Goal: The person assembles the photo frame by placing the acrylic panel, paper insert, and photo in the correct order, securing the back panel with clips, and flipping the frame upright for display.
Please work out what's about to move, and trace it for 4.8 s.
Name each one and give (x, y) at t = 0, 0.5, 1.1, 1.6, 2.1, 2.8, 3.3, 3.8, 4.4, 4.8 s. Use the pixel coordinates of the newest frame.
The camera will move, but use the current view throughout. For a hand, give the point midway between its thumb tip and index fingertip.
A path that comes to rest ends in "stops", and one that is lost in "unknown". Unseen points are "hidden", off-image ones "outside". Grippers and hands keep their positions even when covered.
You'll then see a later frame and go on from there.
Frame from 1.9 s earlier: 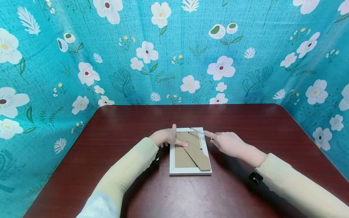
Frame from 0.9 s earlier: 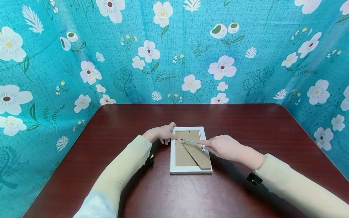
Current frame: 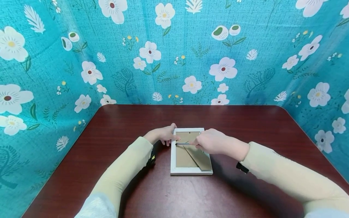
black and yellow screwdriver: (198, 145) (200, 146) (200, 150) (210, 144) (219, 148) (219, 158) (218, 161) (218, 160) stops
right hand: (197, 147) (199, 148) (200, 149) (208, 145) (217, 149) (223, 162) (219, 163) (218, 162) (218, 164) (217, 165)

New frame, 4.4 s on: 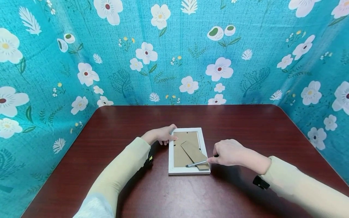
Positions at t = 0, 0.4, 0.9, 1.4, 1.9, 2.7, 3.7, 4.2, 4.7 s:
black and yellow screwdriver: (214, 159) (212, 159) (214, 161) (213, 160) (214, 158) (213, 159) (215, 149) (224, 134) (236, 135)
right hand: (215, 163) (214, 164) (218, 164) (217, 163) (216, 162) (217, 163) (216, 155) (229, 137) (240, 137)

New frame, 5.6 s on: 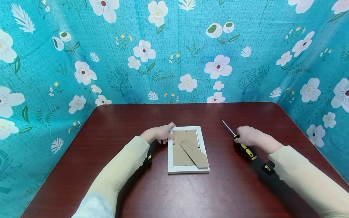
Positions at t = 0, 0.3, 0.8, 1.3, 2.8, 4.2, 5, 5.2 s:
left hand: (179, 133) (179, 133) (179, 133) (179, 133) (179, 133) (172, 144) (175, 152) (176, 152)
right hand: (240, 140) (240, 142) (240, 143) (237, 137) (202, 136) stops

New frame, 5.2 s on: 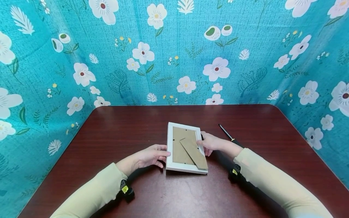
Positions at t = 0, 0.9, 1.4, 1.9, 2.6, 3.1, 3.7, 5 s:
white photo frame: (186, 147) (184, 143) (182, 142) (182, 146) (185, 152) (186, 152) (187, 151) (188, 138)
left hand: (175, 154) (176, 145) (178, 141) (183, 144) (187, 148) (188, 149) (187, 150) (182, 143)
right hand: (201, 138) (200, 131) (195, 120) (191, 119) (187, 128) (188, 130) (193, 128) (204, 120)

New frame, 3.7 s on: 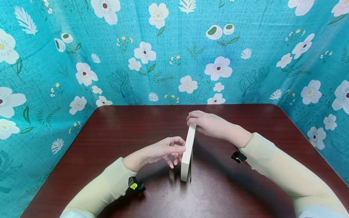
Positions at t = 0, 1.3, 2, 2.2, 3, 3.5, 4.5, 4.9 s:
white photo frame: (189, 150) (189, 138) (189, 139) (188, 140) (189, 139) (191, 139) (191, 141) (191, 142)
left hand: (189, 149) (184, 143) (181, 144) (180, 144) (177, 141) (177, 139) (176, 137) (177, 136)
right hand: (195, 127) (206, 119) (206, 123) (206, 124) (212, 117) (210, 125) (208, 131) (208, 133)

